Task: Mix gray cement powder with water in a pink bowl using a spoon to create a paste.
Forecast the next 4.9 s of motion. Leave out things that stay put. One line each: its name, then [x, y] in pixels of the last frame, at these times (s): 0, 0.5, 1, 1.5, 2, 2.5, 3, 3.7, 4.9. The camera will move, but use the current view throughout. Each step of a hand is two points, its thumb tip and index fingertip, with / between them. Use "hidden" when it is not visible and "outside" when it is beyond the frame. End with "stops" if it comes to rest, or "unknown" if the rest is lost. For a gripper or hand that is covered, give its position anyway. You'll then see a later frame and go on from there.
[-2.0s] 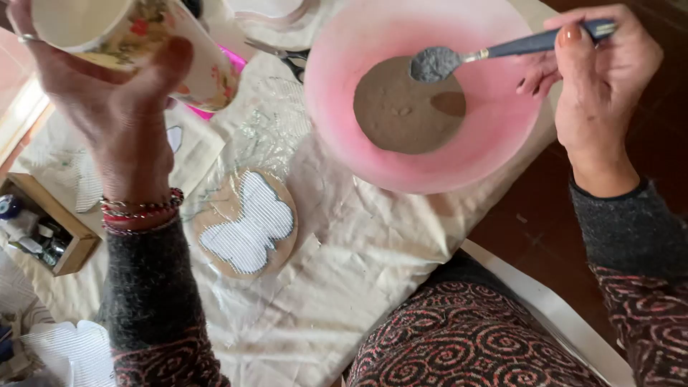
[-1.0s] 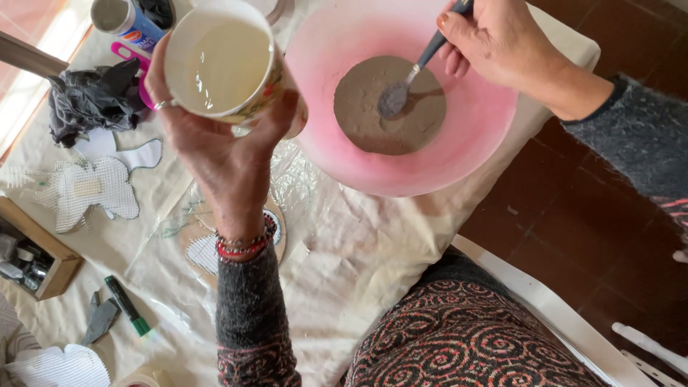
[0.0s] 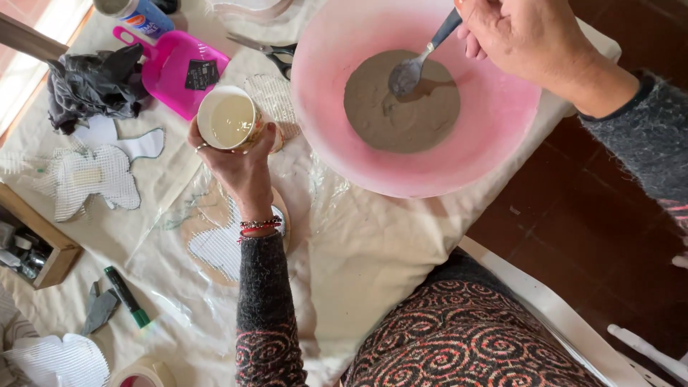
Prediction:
spoon with dark handle: [428, 51] [422, 73] [423, 64] [418, 55] [403, 63] [405, 85] [405, 72] [407, 66] [412, 47]
pink plastic bowl: [414, 86] [414, 86] [414, 86] [418, 85] stops
left hand: [270, 128]/[207, 113] [280, 134]/[189, 116] [360, 146]/[321, 123] [399, 197]/[320, 139] [403, 190]/[329, 136] [402, 189]/[328, 136] [402, 188]/[329, 134] stops
right hand: outside/[464, 26] [425, 63]/[438, 53] [426, 55]/[438, 46] [425, 55]/[434, 44] [407, 54]/[417, 41] [412, 71]/[419, 61] [412, 60]/[424, 56] [423, 31]/[432, 34] [433, 11]/[441, 16]

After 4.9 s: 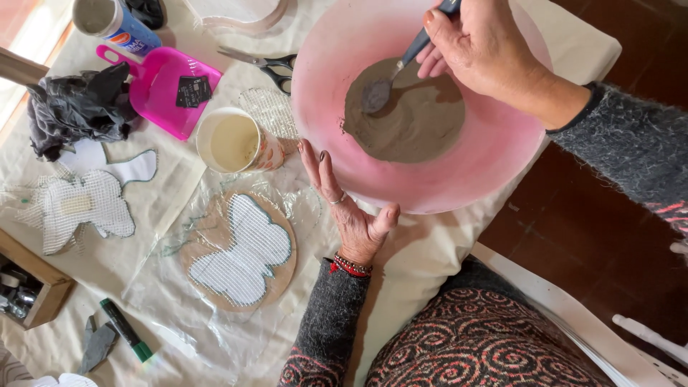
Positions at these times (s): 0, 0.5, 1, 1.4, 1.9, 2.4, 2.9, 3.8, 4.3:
spoon with dark handle: [407, 57] [420, 54] [413, 51] [423, 85] [417, 93] [421, 109] [423, 112] [425, 101] [409, 88]
left hand: [402, 204]/[325, 155] [400, 205]/[323, 155] [401, 205]/[326, 154] [404, 209]/[324, 152] [419, 212]/[352, 169] stops
right hand: [428, 19]/[437, 23] [436, 11]/[443, 17] [429, 11]/[437, 8] [437, 82]/[445, 66] [445, 92]/[457, 97] [442, 116]/[444, 117] [446, 115]/[445, 116] [444, 103]/[445, 105] [431, 98]/[427, 98]

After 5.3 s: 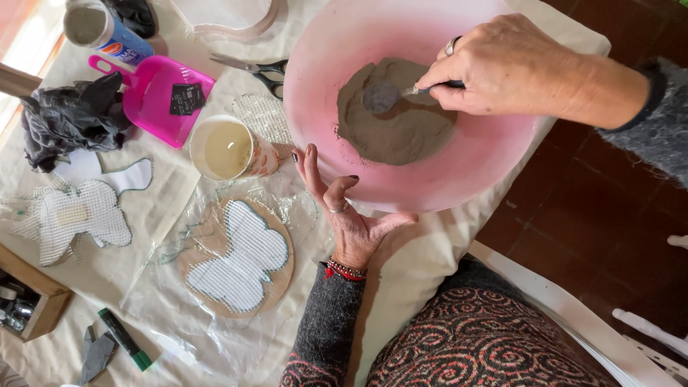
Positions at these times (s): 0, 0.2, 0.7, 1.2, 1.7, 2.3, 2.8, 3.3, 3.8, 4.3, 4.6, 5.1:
spoon with dark handle: [414, 91] [433, 108] [443, 93] [444, 96] [420, 103] [430, 110] [433, 89] [428, 107] [413, 106] [405, 97] [430, 122] [435, 122]
right hand: [443, 96]/[433, 89] [463, 105]/[446, 100] [466, 83]/[455, 80] [468, 89]/[458, 86] [444, 101]/[438, 94] [460, 103]/[448, 98] [456, 87]/[448, 84] [457, 105]/[451, 97] [443, 107]/[435, 98] [429, 101]/[425, 96] [453, 121]/[452, 112] [463, 118]/[457, 108]

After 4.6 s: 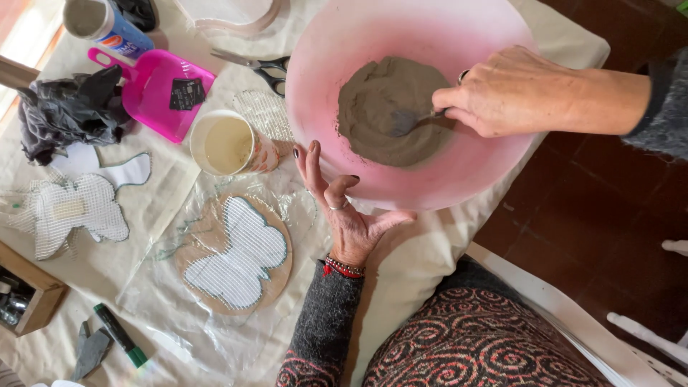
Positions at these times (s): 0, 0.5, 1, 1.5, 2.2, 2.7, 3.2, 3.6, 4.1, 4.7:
spoon with dark handle: [431, 116] [436, 116] [427, 99] [428, 74] [432, 103] [436, 105] [449, 95] [421, 84] [414, 104] [440, 103]
right hand: [454, 115]/[453, 106] [465, 112]/[458, 102] [450, 106]/[449, 96] [455, 84]/[457, 79] [458, 92]/[443, 92] [448, 103]/[437, 100] [466, 83]/[457, 81] [442, 77]/[435, 75] [433, 99]/[430, 94] [462, 92]/[454, 91]

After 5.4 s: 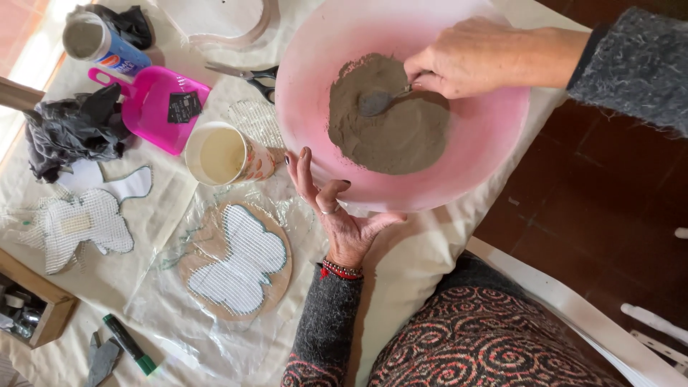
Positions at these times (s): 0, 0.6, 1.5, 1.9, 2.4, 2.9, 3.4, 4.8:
spoon with dark handle: [401, 94] [410, 115] [414, 129] [402, 111] [402, 109] [381, 110] [381, 111] [426, 73]
left hand: [406, 216]/[339, 181] [407, 212]/[341, 177] [407, 215]/[341, 178] [407, 214]/[340, 179] [407, 215]/[341, 181] [407, 217]/[341, 180] [405, 215]/[339, 180] [308, 168]/[309, 160]
right hand: [419, 86]/[421, 82] [425, 111]/[424, 105] [431, 121]/[430, 117] [421, 115]/[422, 104] [418, 104]/[420, 94] [404, 112]/[403, 98] [405, 108]/[406, 99] [443, 76]/[454, 63]

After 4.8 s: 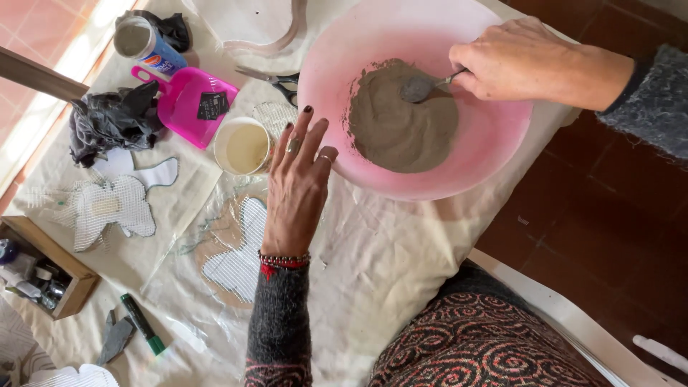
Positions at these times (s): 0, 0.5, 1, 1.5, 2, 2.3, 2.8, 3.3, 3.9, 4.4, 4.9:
spoon with dark handle: [443, 81] [439, 63] [433, 95] [443, 105] [429, 116] [441, 94] [450, 125] [442, 115] [443, 118] [427, 104] [415, 104]
left hand: [327, 161]/[329, 153] [418, 211]/[435, 183] [489, 205]/[500, 168] [426, 204]/[436, 188] [421, 210]/[434, 192] [421, 208]/[431, 192] [425, 205]/[433, 193] stops
right hand: [459, 84]/[470, 72] [459, 66]/[464, 51] [457, 98]/[448, 93] [468, 110]/[458, 111] [465, 124]/[460, 124] [472, 95]/[461, 95] [479, 124]/[465, 126] [469, 118]/[458, 118] [472, 120]/[459, 119] [454, 108]/[443, 109] [439, 108]/[429, 107]

